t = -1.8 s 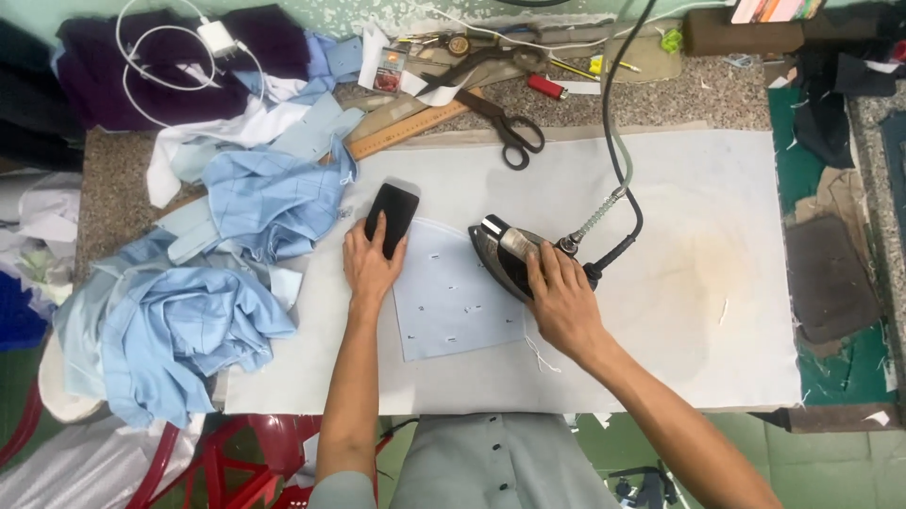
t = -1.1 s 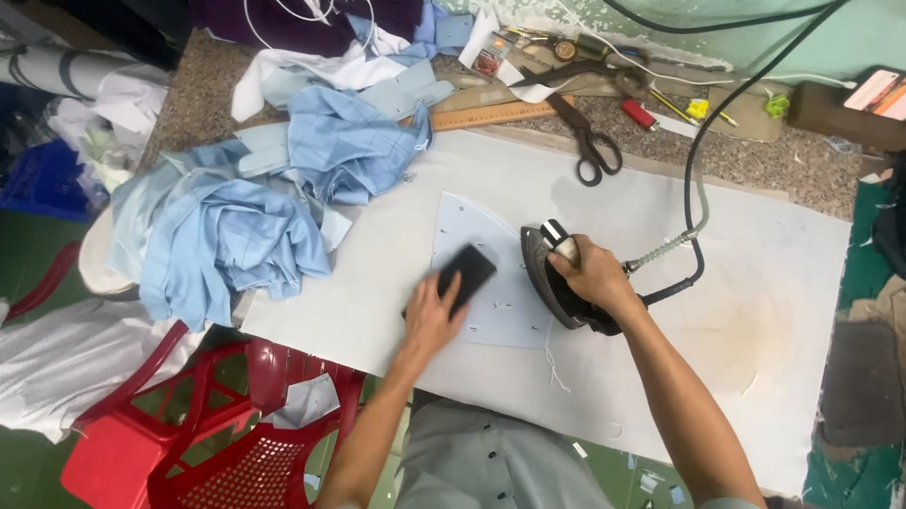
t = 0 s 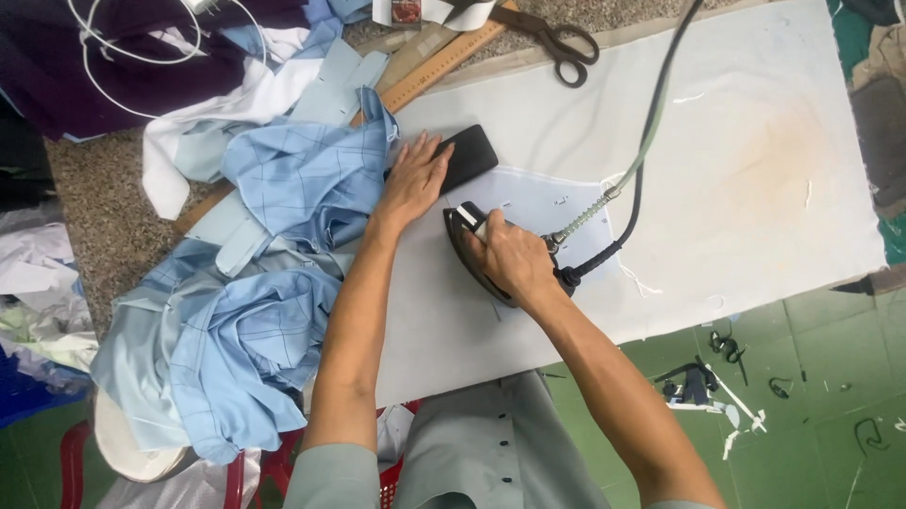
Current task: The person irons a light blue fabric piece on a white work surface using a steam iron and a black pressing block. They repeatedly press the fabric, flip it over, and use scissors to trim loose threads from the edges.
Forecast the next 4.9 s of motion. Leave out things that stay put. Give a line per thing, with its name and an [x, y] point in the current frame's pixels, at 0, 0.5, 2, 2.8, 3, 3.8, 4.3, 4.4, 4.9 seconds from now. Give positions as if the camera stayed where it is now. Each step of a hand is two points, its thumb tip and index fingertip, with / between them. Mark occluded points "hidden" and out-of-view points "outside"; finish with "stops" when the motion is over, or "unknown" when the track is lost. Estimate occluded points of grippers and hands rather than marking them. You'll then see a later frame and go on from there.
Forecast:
steam iron: [495, 257] [513, 289] [526, 199] [620, 211] [648, 217] [698, 205] [581, 240] [542, 269] [576, 266]
black pressing block: [450, 161] [452, 161] [439, 197] [438, 201] [441, 205] [604, 229] [431, 312] [416, 324] [433, 321]
left hand: [447, 156]/[456, 147] [458, 177]/[459, 150] [459, 201]/[442, 182] [475, 202]/[446, 180] [479, 201]/[448, 181] [634, 251]/[630, 217] [459, 321]/[438, 305] [443, 331]/[419, 317] [459, 327]/[440, 312]
right hand: [467, 237]/[494, 237] [489, 274]/[512, 274] [507, 180]/[528, 171] [623, 182]/[641, 185] [657, 188]/[674, 193] [731, 228]/[752, 179] [579, 269]/[577, 237] [532, 307]/[537, 279] [577, 309]/[581, 279]

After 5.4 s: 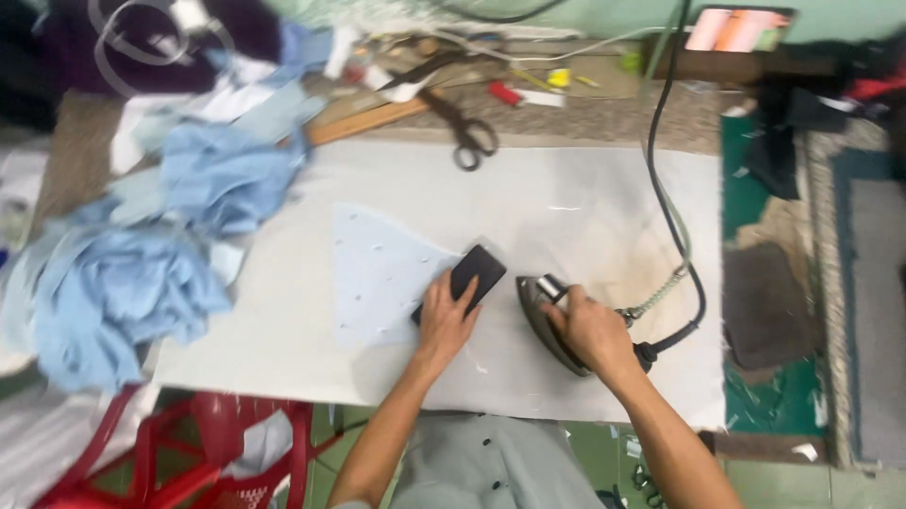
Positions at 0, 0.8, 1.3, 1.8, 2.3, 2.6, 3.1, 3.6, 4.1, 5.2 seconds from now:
steam iron: [569, 325] [616, 302] stops
black pressing block: [466, 281] [588, 199] stops
large dark tailor's scissors: [456, 123] [456, 123] [448, 127] [501, 339] [489, 325] [495, 322] [425, 418] [405, 408] [459, 450] [433, 174]
left hand: [478, 305]/[478, 278] [435, 308]/[420, 278] [392, 340]/[366, 316] [420, 330]/[404, 296] [418, 327]/[399, 295] [417, 327]/[398, 296] [406, 358]/[402, 316] [404, 362]/[406, 324] [404, 363]/[407, 325] [385, 327]/[367, 301]
right hand: [546, 308]/[574, 310] [469, 195]/[466, 175] [466, 164]/[469, 133] [495, 385]/[510, 376] [486, 351]/[500, 361] [491, 354]/[509, 362] [406, 458]/[409, 451] [392, 438]/[374, 440] [437, 458]/[420, 456] [467, 283]/[471, 261]

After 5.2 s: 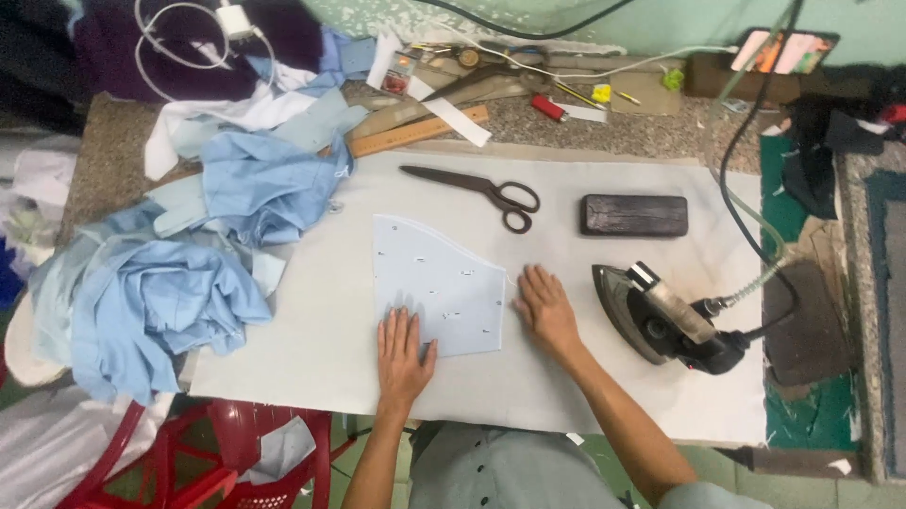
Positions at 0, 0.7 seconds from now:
left hand: [434, 341]/[418, 315] [415, 345]/[404, 326]
right hand: [515, 298]/[519, 276] [672, 357]/[690, 328]

